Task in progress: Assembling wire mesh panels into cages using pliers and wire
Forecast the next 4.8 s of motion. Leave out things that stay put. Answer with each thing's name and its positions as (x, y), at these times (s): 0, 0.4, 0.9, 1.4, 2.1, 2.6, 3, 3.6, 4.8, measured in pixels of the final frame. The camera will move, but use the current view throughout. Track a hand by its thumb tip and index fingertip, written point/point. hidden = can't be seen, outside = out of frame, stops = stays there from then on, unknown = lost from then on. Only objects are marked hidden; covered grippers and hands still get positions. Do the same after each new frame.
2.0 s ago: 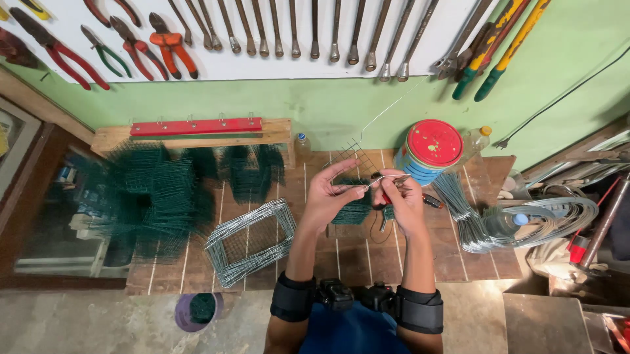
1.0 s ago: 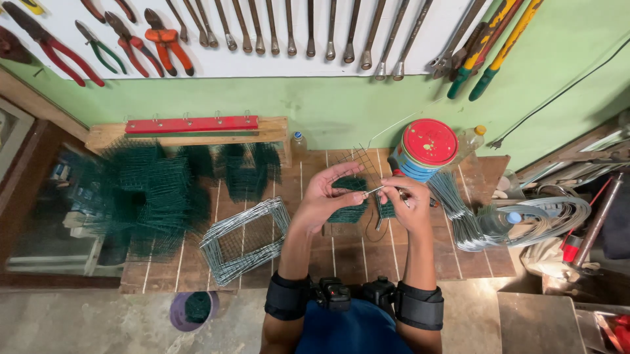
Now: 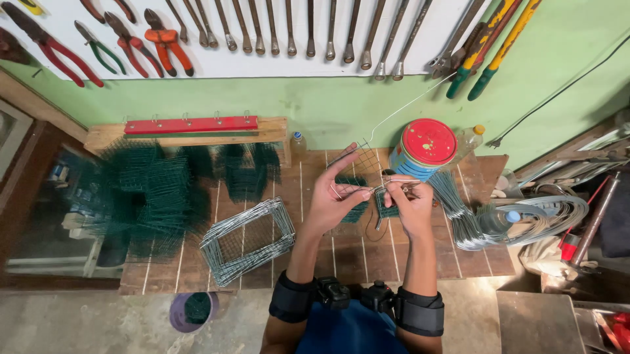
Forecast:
wire mesh panel with bent wire frame: (353, 170) (351, 169) (350, 168) (344, 165) (348, 168) (344, 166) stops
red and black handled pliers: (398, 185) (390, 190) (386, 192) (380, 196) (383, 196) (381, 199) (380, 201) (378, 193) (380, 189)
left hand: (364, 193)/(357, 154) (361, 192)/(352, 153) (359, 188)/(348, 150) (352, 184)/(337, 149) (356, 189)/(346, 152) (352, 186)/(340, 151) stops
right hand: (390, 184)/(388, 180) (387, 181)/(385, 177) (386, 176)/(384, 174) (387, 177)/(377, 186) (383, 180)/(377, 177) (386, 187)/(376, 188) (385, 189)/(373, 191) (375, 187)/(376, 186) (377, 184)/(375, 181)

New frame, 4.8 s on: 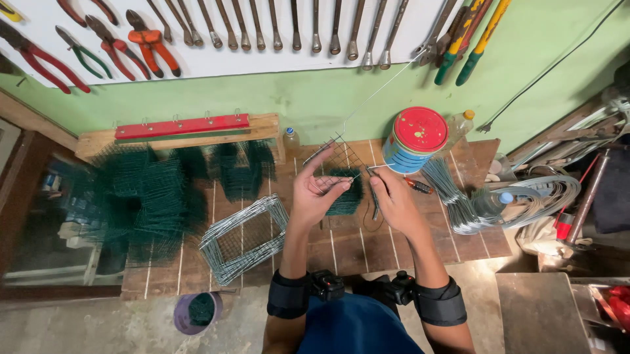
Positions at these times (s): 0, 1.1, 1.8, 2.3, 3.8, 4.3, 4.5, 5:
wire mesh panel with bent wire frame: (336, 163) (350, 170) (339, 162) (339, 165) (337, 166) (331, 165) (332, 166) (337, 168)
red and black handled pliers: (377, 183) (394, 172) (372, 183) (370, 191) (362, 186) (366, 180) (369, 180) (372, 184)
left hand: (344, 184)/(331, 150) (350, 192)/(346, 156) (346, 177)/(336, 149) (345, 175)/(344, 154) (342, 177)/(341, 158) (341, 181)/(328, 151) (342, 183)/(328, 152) (345, 184)/(333, 155)
right hand: (373, 178)/(372, 175) (379, 182)/(386, 171) (372, 179)/(369, 187) (372, 178)/(364, 187) (365, 173)/(358, 184) (366, 174)/(367, 185) (368, 176)/(370, 181) (370, 179)/(368, 176)

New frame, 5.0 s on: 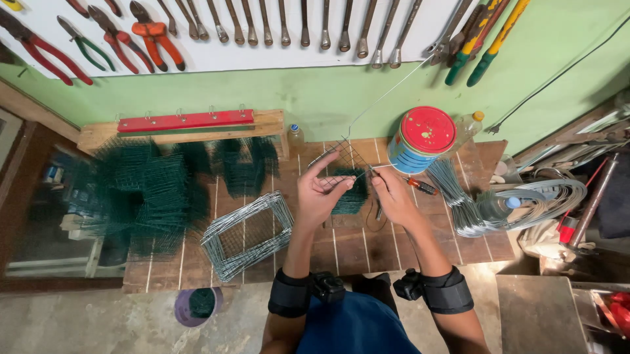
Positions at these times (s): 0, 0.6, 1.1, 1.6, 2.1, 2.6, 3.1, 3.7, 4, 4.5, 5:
red and black handled pliers: (376, 183) (375, 188) (375, 192) (370, 191) (385, 183) (388, 179) (383, 182) (383, 184) (384, 184) (388, 182) (389, 180)
right hand: (374, 177)/(372, 174) (383, 178)/(371, 188) (385, 177)/(369, 189) (380, 178)/(368, 191) (377, 182)/(375, 177) (381, 178)/(381, 174) (378, 179)/(376, 175) (373, 182)/(377, 180) (375, 182)/(377, 182) (376, 181)/(381, 176) (376, 181)/(383, 176)

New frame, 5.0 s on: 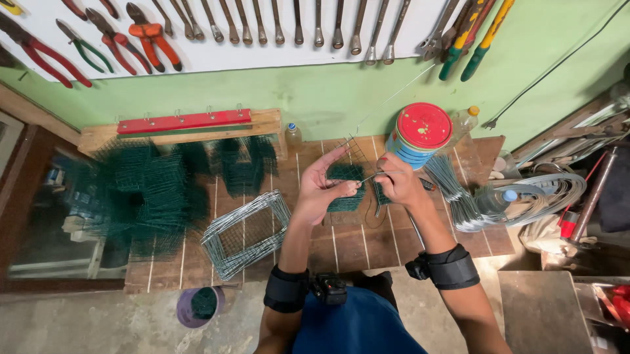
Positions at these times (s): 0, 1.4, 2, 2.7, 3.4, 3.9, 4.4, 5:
wire mesh panel with bent wire frame: (349, 165) (352, 165) (357, 170) (346, 162) (358, 180) (383, 175) (401, 168) (422, 167)
red and black handled pliers: (387, 174) (389, 167) (391, 166) (393, 175) (402, 176) (434, 153) (442, 166) (463, 163)
left hand: (351, 185)/(344, 150) (352, 184)/(347, 150) (357, 189)/(355, 155) (348, 179)/(338, 145) (352, 176)/(332, 150) (368, 171)/(367, 162) (403, 170)/(393, 158) (428, 174)/(419, 161)
right hand: (374, 175)/(381, 170) (376, 175)/(383, 168) (379, 178)/(383, 166) (379, 171)/(383, 166) (393, 168)/(390, 173) (425, 140)/(418, 143) (433, 154)/(426, 152) (456, 147)/(448, 148)

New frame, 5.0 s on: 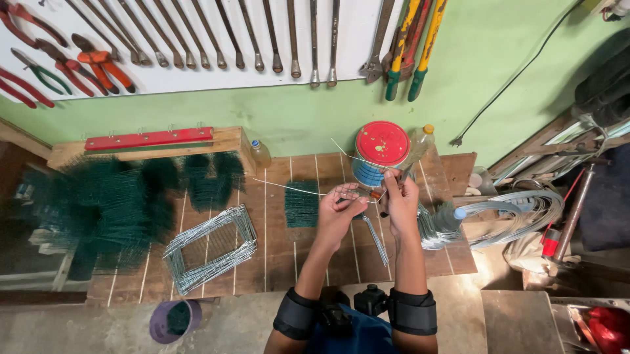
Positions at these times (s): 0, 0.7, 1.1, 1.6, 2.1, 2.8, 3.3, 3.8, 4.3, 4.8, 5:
wire mesh panel with bent wire frame: (357, 193) (355, 196) (354, 192) (353, 194) (362, 196) (364, 198) (353, 175) (347, 173) stops
red and black handled pliers: (396, 189) (392, 189) (389, 190) (389, 196) (401, 191) (402, 194) (398, 196) (383, 201) (383, 204) (382, 195) (389, 200)
left hand: (362, 199)/(357, 186) (363, 204)/(358, 191) (360, 202)/(351, 182) (361, 204)/(355, 184) (365, 206)/(362, 188) (363, 200)/(364, 189) (347, 188)/(346, 176) stops
right hand: (388, 173)/(382, 174) (383, 171)/(379, 181) (384, 175)/(380, 179) (390, 176)/(388, 175) (392, 175)/(388, 173) (395, 177)/(391, 177) (373, 194)/(378, 185) (364, 198)/(365, 188) (373, 201)/(365, 187) (373, 200)/(365, 188) (365, 190)/(377, 181)

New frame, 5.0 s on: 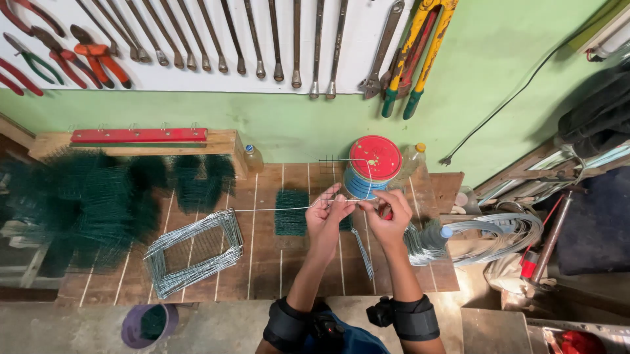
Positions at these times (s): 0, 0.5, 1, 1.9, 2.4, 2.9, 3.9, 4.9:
wire mesh panel with bent wire frame: (344, 181) (328, 182) (307, 183) (275, 167) (271, 172) (279, 173) (277, 176) (278, 179)
red and black handled pliers: (385, 210) (363, 206) (341, 209) (305, 196) (293, 201) (295, 203) (308, 202) (311, 203)
left hand: (341, 196)/(340, 185) (327, 198)/(326, 185) (307, 200)/(306, 188) (285, 186)/(280, 174) (279, 189)/(271, 181) (285, 189)/(275, 184) (285, 193)/(273, 176) (285, 200)/(281, 181)
right hand: (362, 200)/(374, 191) (347, 203)/(343, 199) (327, 202)/(324, 198) (305, 193)/(300, 191) (293, 196)/(290, 199) (300, 194)/(294, 211) (304, 198)/(307, 196) (299, 200)/(307, 197)

